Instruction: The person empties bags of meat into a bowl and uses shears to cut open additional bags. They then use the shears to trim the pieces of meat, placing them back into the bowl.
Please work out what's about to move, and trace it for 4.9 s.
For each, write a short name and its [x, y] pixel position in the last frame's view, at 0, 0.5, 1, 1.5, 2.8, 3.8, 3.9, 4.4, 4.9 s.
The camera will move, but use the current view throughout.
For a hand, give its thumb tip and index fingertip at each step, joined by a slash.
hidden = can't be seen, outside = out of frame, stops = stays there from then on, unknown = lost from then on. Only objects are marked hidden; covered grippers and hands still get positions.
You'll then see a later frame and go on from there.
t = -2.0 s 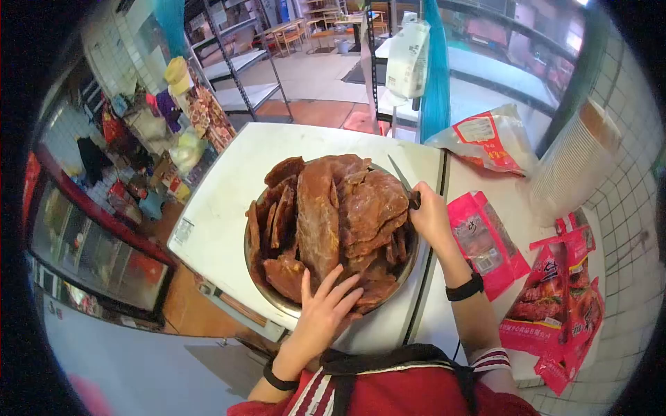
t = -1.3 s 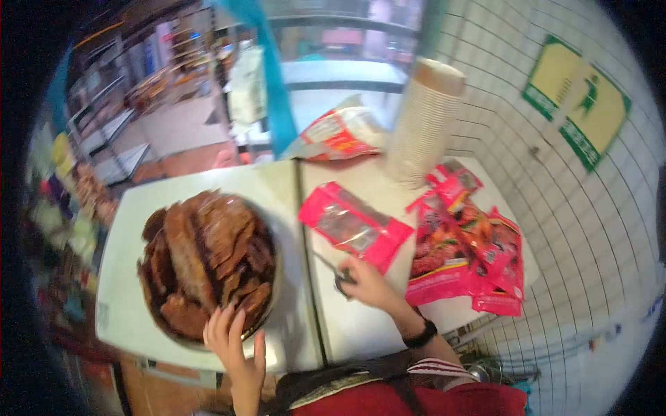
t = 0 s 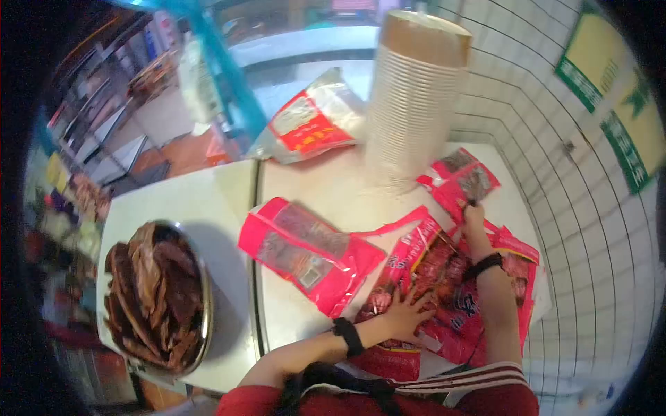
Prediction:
black-handled shears: [470, 201] [472, 224] [463, 351] outside outside outside outside outside outside
pink plastic meat bag: [459, 182] [501, 163] [353, 343] [268, 371] [275, 373] [274, 368] [274, 371] [274, 372] [262, 385]
left hand: [420, 347]/[433, 310] [424, 346]/[436, 313] [264, 379]/[295, 380] [231, 362]/[241, 356] outside outside outside outside outside
right hand: [458, 198]/[463, 196] [557, 131]/[549, 123] [445, 356]/[418, 336] [277, 415]/[286, 408] outside outside outside outside outside

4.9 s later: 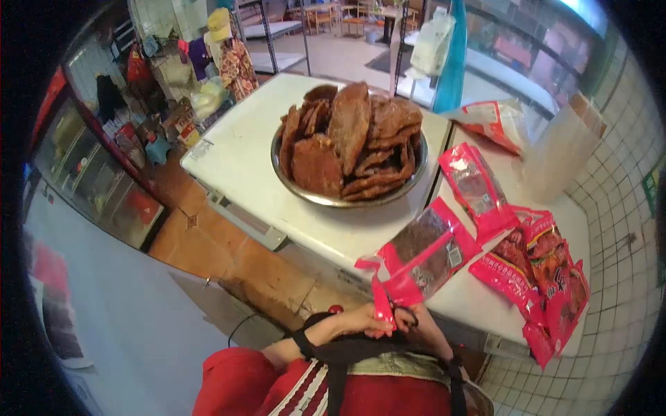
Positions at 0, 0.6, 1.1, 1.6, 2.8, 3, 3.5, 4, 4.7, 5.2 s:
black-handled shears: [398, 310] [380, 297] [384, 303] [384, 298] [369, 283] [365, 277] [357, 266] [355, 267] [352, 263] [352, 257]
pink plastic meat bag: [425, 253] [419, 254] [418, 254] [413, 253] [410, 247] [409, 245] [405, 241] [400, 240] [398, 237] [402, 235]
left hand: [392, 330]/[391, 332] [367, 315]/[368, 323] [375, 270]/[375, 282] [373, 276]/[374, 286] [360, 270]/[360, 278] [356, 269]/[360, 274] [351, 269]/[356, 275] [331, 254]/[336, 255] [334, 263]/[341, 267] [311, 232]/[307, 240]
right hand: [394, 312]/[390, 315] [382, 297]/[371, 303] [377, 306]/[376, 314] [376, 301]/[372, 303] [364, 282]/[362, 297] [360, 275]/[357, 290] [355, 261]/[351, 278] [350, 268]/[348, 284] [344, 258]/[344, 277] [353, 252]/[348, 273]

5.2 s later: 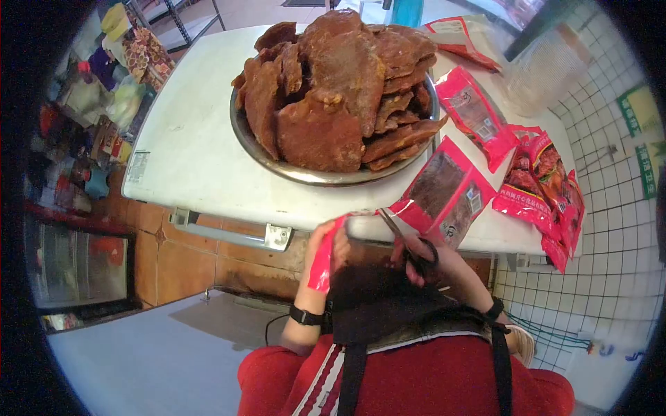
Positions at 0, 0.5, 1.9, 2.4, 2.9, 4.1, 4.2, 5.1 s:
black-handled shears: [405, 241] [474, 175] [629, 121] outside outside hidden hidden [573, 16]
pink plastic meat bag: [444, 194] [430, 207] [516, 112] outside [350, 21] outside [437, 4] [489, 22]
left hand: [329, 221]/[330, 234] [316, 227]/[333, 214] [474, 159]/[480, 121] [247, 3]/outside [261, 14]/[282, 19] [305, 47]/outside [315, 51]/outside [369, 63]/outside
right hand: [407, 238]/[402, 259] [460, 184]/[473, 168] [624, 112]/[606, 74] outside outside outside outside [558, 7]/[556, 0]

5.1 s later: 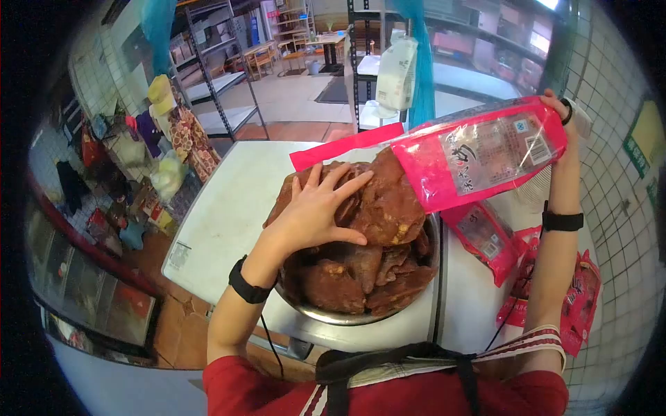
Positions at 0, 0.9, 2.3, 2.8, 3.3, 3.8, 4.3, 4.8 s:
black-handled shears: [563, 106] [490, 165] [427, 295] [454, 190] [423, 173] [430, 237] [370, 142] [331, 155]
pink plastic meat bag: [481, 154] [511, 234] stops
broad cured meat slab: [390, 203] [402, 197] [387, 211] [386, 208] [382, 208] [376, 239] [369, 244] [369, 244]
cured meat slice: hidden hidden hidden hidden [323, 197] [311, 200] [315, 201] [282, 193]
long cured meat slice: [402, 289] [402, 289] [387, 291] [394, 294] stops
left hand: [363, 242]/[368, 176] [359, 238]/[371, 178] [346, 239]/[362, 190] [347, 236]/[355, 170] [324, 234]/[321, 164] [294, 248]/[288, 174] [311, 244]/[302, 169] [269, 226]/[280, 164]
right hand: [547, 105]/[545, 92] [469, 163]/[479, 161] [407, 288]/[416, 281] [431, 193]/[457, 178] [407, 214]/[425, 176] [408, 246]/[432, 224] [356, 165]/[371, 147] [321, 180]/[336, 160]

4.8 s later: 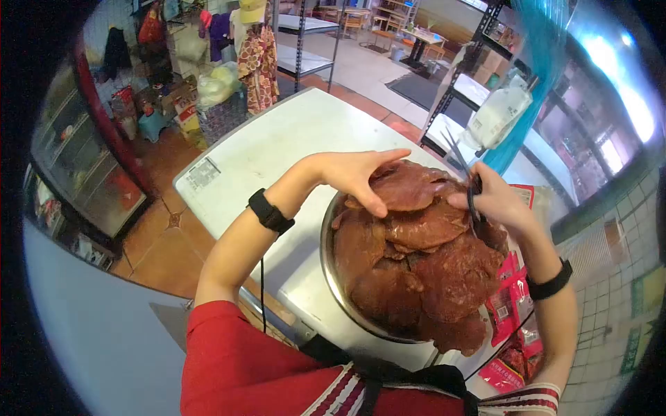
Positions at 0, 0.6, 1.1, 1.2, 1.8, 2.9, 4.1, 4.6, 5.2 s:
black-handled shears: [468, 179] [438, 200] [503, 190] [511, 199] [496, 198] [486, 200] [443, 183] [479, 175] [598, 234]
cured meat slice: [406, 187] [404, 197] [384, 204] [372, 157] hidden hidden [412, 170] stops
cured meat slice: [429, 224] [429, 224] [429, 224] [429, 224] [429, 224] [419, 230] [407, 238] [391, 263] [450, 256]
cured meat slice: hidden hidden hidden hidden hidden hidden [442, 226] [469, 213] [568, 249]
left hand: [381, 218]/[408, 152] [383, 236]/[421, 157] [372, 212]/[388, 189] [355, 162]/[360, 146] [420, 152]/[421, 147] [425, 213]/[452, 186] [401, 239]/[406, 222] [367, 255]/[377, 246] [459, 238]/[476, 230]
right hand: [450, 198]/[466, 184] [433, 226]/[450, 186] [480, 206]/[497, 190] [486, 213]/[506, 198] [471, 212]/[491, 194] [472, 217]/[485, 199] [433, 215]/[452, 187] [459, 204]/[481, 172] [570, 250]/[595, 234]

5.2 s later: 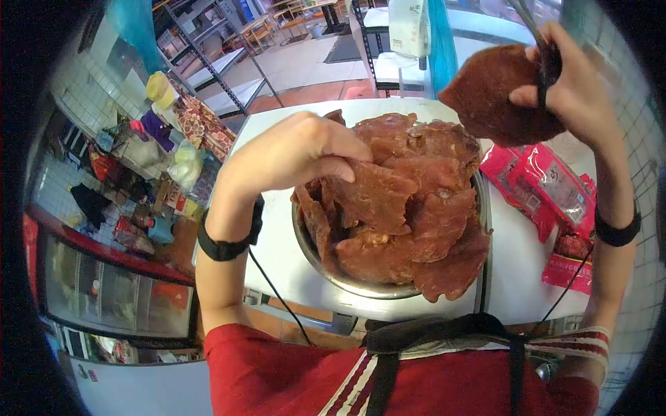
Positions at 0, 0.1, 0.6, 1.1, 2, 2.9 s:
black-handled shears: [542, 50] [539, 57] [495, 40] [449, 82] [402, 99] [519, 198]
cured meat slice: [369, 196] [374, 192] [399, 197] [393, 179] [386, 188] [402, 198]
cured meat slice: [499, 96] [503, 102] [497, 77] [426, 115] [412, 136] [443, 146]
left hand: [351, 177]/[366, 157] [356, 175]/[366, 154] [397, 188]/[414, 156] [409, 311]/[381, 231] [431, 280]/[381, 205] [442, 293]/[409, 231]
right hand: [522, 95]/[539, 53] [521, 104]/[541, 63] [482, 81]/[505, 52] [439, 102]/[448, 89] [404, 126]/[406, 104] [527, 222]/[530, 205]

